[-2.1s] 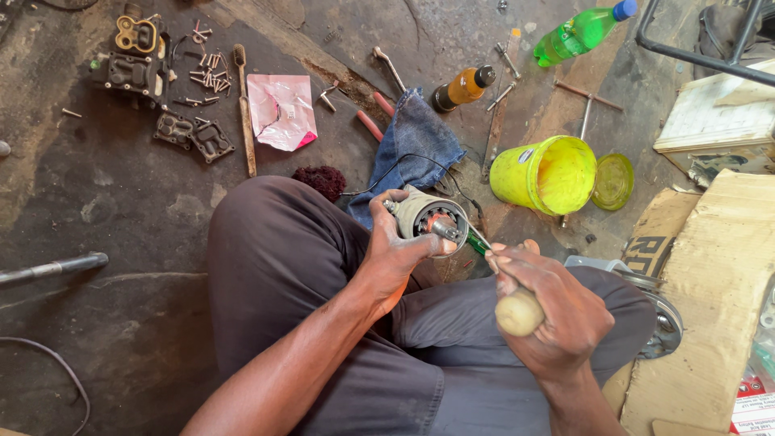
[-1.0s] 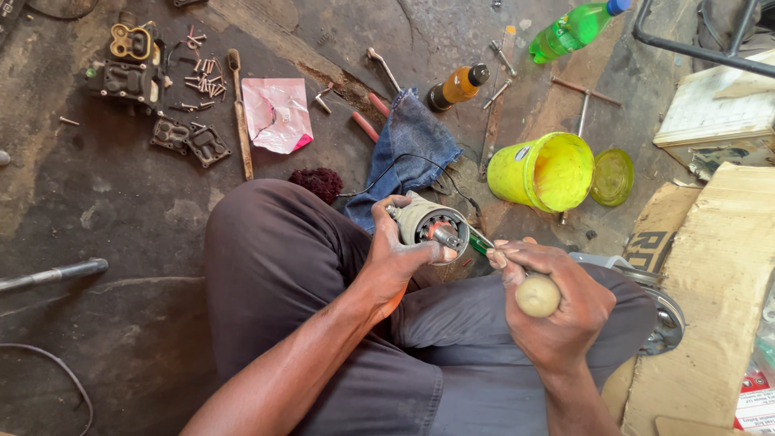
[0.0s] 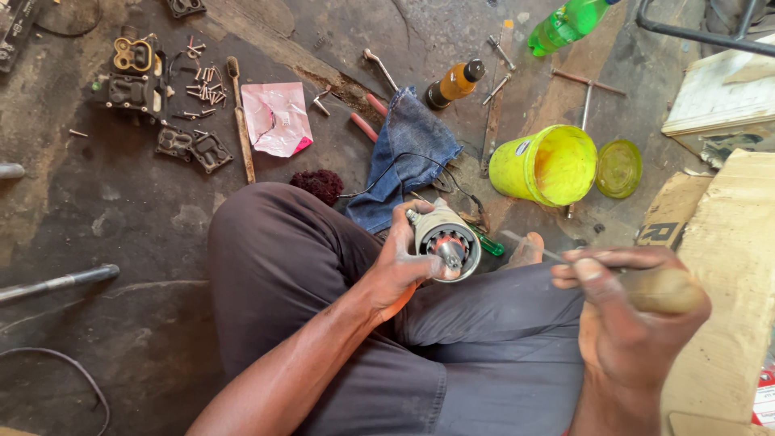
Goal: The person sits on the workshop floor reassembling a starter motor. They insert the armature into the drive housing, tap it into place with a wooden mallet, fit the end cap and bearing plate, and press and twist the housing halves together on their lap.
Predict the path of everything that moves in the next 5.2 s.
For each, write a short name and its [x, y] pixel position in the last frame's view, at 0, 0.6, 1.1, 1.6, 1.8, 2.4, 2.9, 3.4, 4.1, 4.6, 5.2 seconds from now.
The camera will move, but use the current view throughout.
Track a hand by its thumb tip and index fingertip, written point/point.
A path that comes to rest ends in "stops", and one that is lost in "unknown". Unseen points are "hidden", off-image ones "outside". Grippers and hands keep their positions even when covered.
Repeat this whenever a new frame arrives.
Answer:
cylindrical metal starter motor: [446, 242] [448, 246] [451, 247] [447, 243] [446, 241] [445, 242] [446, 244] [443, 239] [441, 240] [441, 239] [432, 226]
wooden-handled awl: [624, 283] [522, 280] [531, 292] [524, 296] [585, 306] [539, 279] [539, 207] hidden hidden hidden hidden
left hand: [445, 272]/[431, 208] [449, 272]/[431, 211] [454, 272]/[433, 212] [455, 271]/[430, 211] [452, 267]/[429, 211] [453, 268]/[427, 210] [450, 270]/[427, 214] [451, 266]/[422, 209] [454, 268]/[423, 209] [441, 260]/[424, 209] [418, 246]/[410, 190]
right hand: [586, 258]/[601, 259] [489, 258]/[504, 253] [501, 268]/[507, 258] [521, 283]/[527, 258] [558, 263]/[575, 258] [513, 250]/[528, 250] [506, 193]/[522, 194] [516, 238]/[481, 210] [518, 262]/[458, 232] [493, 204]/[505, 198] [467, 211]/[483, 218]

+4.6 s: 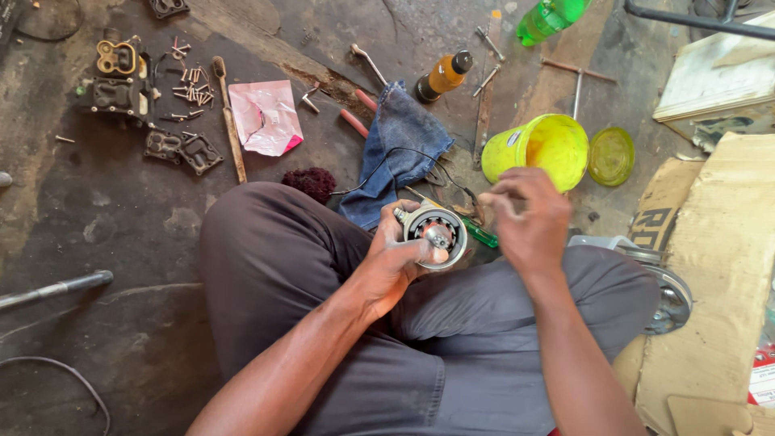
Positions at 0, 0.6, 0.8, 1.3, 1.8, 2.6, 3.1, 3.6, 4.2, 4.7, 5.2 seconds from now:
cylindrical metal starter motor: [434, 234] [424, 221] [423, 218] [367, 189] [388, 190] [485, 224] [500, 223] [464, 228] [456, 248] [459, 248] [464, 241]
left hand: [434, 254]/[416, 204] [410, 242]/[401, 185] [409, 241]/[396, 176] [312, 178]/[332, 154] [342, 170]/[356, 163] [447, 255]/[455, 186] [471, 265]/[459, 190] [487, 281]/[433, 186] [416, 281]/[447, 185] [424, 281]/[445, 190] [438, 274]/[449, 191]
right hand: [485, 197]/[496, 190] [460, 205]/[476, 211] [453, 214]/[455, 189] [372, 212]/[363, 181] [430, 207]/[413, 150] [495, 263]/[515, 179] [519, 266]/[530, 176] [481, 270]/[501, 197] [459, 284]/[480, 186] [460, 285]/[489, 180] [453, 281]/[503, 169]

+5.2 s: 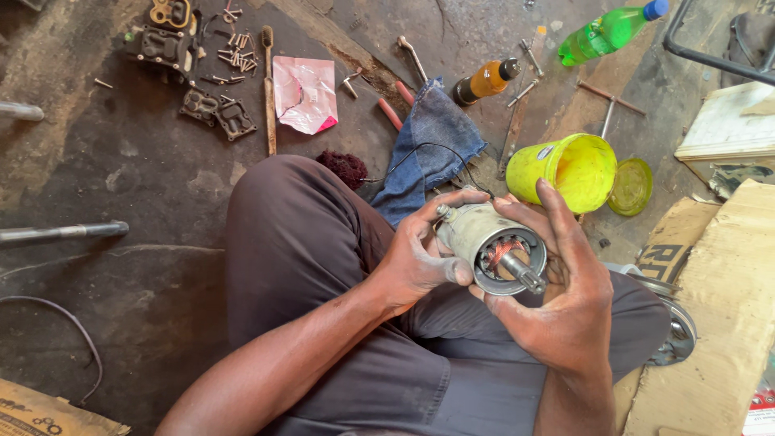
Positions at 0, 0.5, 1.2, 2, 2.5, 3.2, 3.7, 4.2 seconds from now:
cylindrical metal starter motor: [494, 247] [493, 247] [489, 255] [447, 210] [346, 144] [369, 151] [366, 158] [397, 193]
blue denim rag: [429, 147] [429, 147] [429, 147] [429, 147] [429, 147] [413, 172] [423, 187] [441, 173]
left hand: [467, 276]/[480, 197] [465, 273]/[479, 196] [452, 281]/[478, 195] [427, 242]/[430, 153] [327, 173]/[323, 97] [351, 172]/[343, 112] [347, 177]/[344, 120] [377, 206]/[372, 149]
right hand: [478, 285]/[547, 181] [473, 288]/[541, 181] [477, 292]/[545, 187] [560, 261]/[641, 183] [447, 221]/[439, 166] [441, 195]/[438, 180] [458, 223]/[437, 179] outside

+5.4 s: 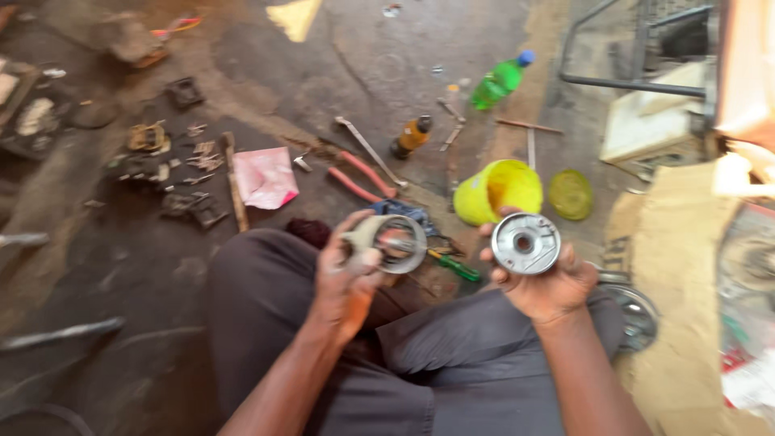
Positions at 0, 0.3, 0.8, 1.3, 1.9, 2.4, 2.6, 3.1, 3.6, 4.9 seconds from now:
cylindrical metal starter motor: [387, 243] [406, 251] [393, 249] [390, 251] [377, 242] [379, 246] [380, 247] [383, 247] [390, 249] [395, 254]
round metal end cap: [526, 243] [491, 220] [477, 241] [489, 247] [531, 237] [545, 279] [544, 276] [541, 258] [522, 246] [482, 285]
left hand: [374, 254]/[367, 211] [392, 256]/[390, 231] [380, 250]/[379, 237] [380, 252]/[376, 239] [375, 245]/[356, 229] [376, 252]/[358, 232] [377, 252]/[359, 232] [380, 253]/[361, 232] [386, 250]/[368, 231] [399, 257]/[378, 234]
right hand: [576, 247]/[502, 211] [525, 221]/[479, 198] [522, 247]/[463, 219] [535, 255]/[476, 228] [563, 253]/[513, 214] [580, 302]/[527, 246] [587, 298]/[527, 247] [586, 281]/[526, 235] [566, 260]/[519, 221] [517, 329]/[499, 261]

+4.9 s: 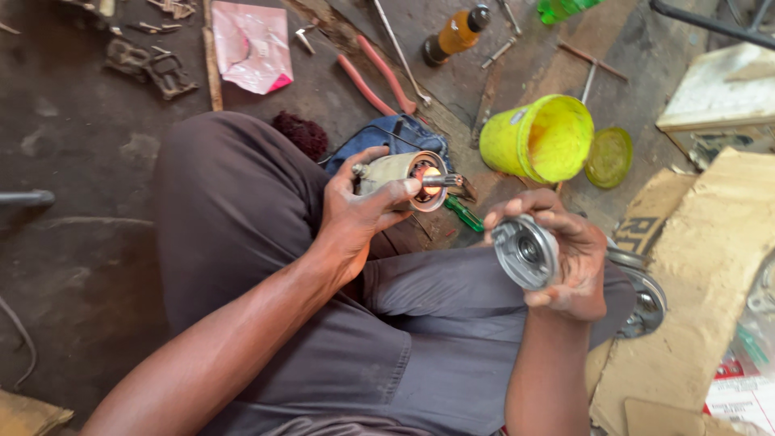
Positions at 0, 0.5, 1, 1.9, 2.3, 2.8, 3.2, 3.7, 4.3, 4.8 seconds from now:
cylindrical metal starter motor: [403, 180] [376, 121] [368, 133] [372, 144] [368, 150] [378, 152] stops
round metal end cap: [527, 251] [543, 210] [551, 212] [584, 221] [586, 217] [490, 202] [456, 187] [453, 182] [445, 177] [484, 203]
left hand: [410, 185]/[387, 152] [401, 116]/[364, 92] [400, 137]/[351, 97] [401, 156]/[328, 100] [390, 155]/[326, 112] [486, 245]/[504, 142] [443, 221]/[467, 150] [436, 195]/[459, 162] [429, 186]/[448, 150] [464, 232]/[494, 170]
right hand: [533, 301]/[536, 219] [529, 251]/[556, 173] [543, 254]/[561, 176] [604, 269]/[597, 182] [618, 259]/[595, 181] [525, 231]/[490, 158] [498, 223]/[518, 168] [427, 238]/[432, 196] [553, 277]/[563, 190] [567, 274]/[635, 236]

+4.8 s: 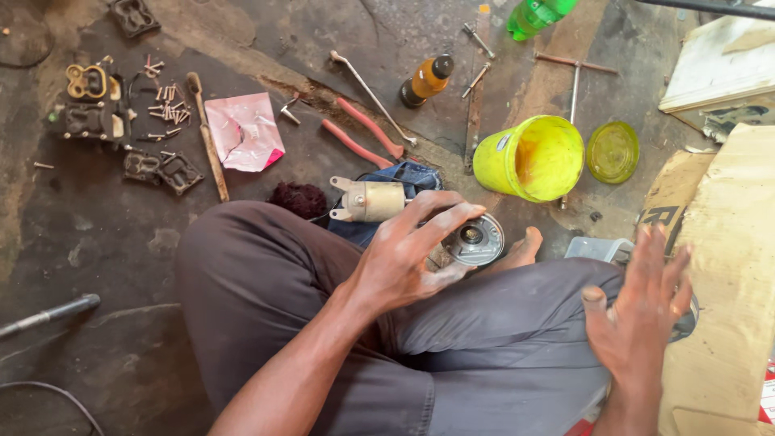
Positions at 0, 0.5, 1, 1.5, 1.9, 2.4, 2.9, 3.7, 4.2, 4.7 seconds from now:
round metal end cap: [475, 239] [451, 235] [441, 263] [438, 270] [439, 263] [442, 265] [452, 241] [459, 229] [464, 234] [462, 238]
left hand: [462, 266]/[476, 208] [438, 260]/[451, 206] [429, 276]/[431, 241] [430, 275]/[427, 245] [433, 277]/[434, 241] [433, 282]/[438, 241] [448, 273]/[444, 207] [466, 256]/[466, 197] [468, 261]/[469, 198] [464, 263]/[473, 210]
right hand: [582, 284]/[647, 235] [555, 239]/[569, 199] [530, 244]/[524, 213] [539, 248]/[523, 228] [543, 238]/[534, 215] [534, 253]/[532, 215] [561, 259]/[553, 219] [452, 322]/[482, 236] [451, 311]/[478, 230] [431, 320]/[469, 241]

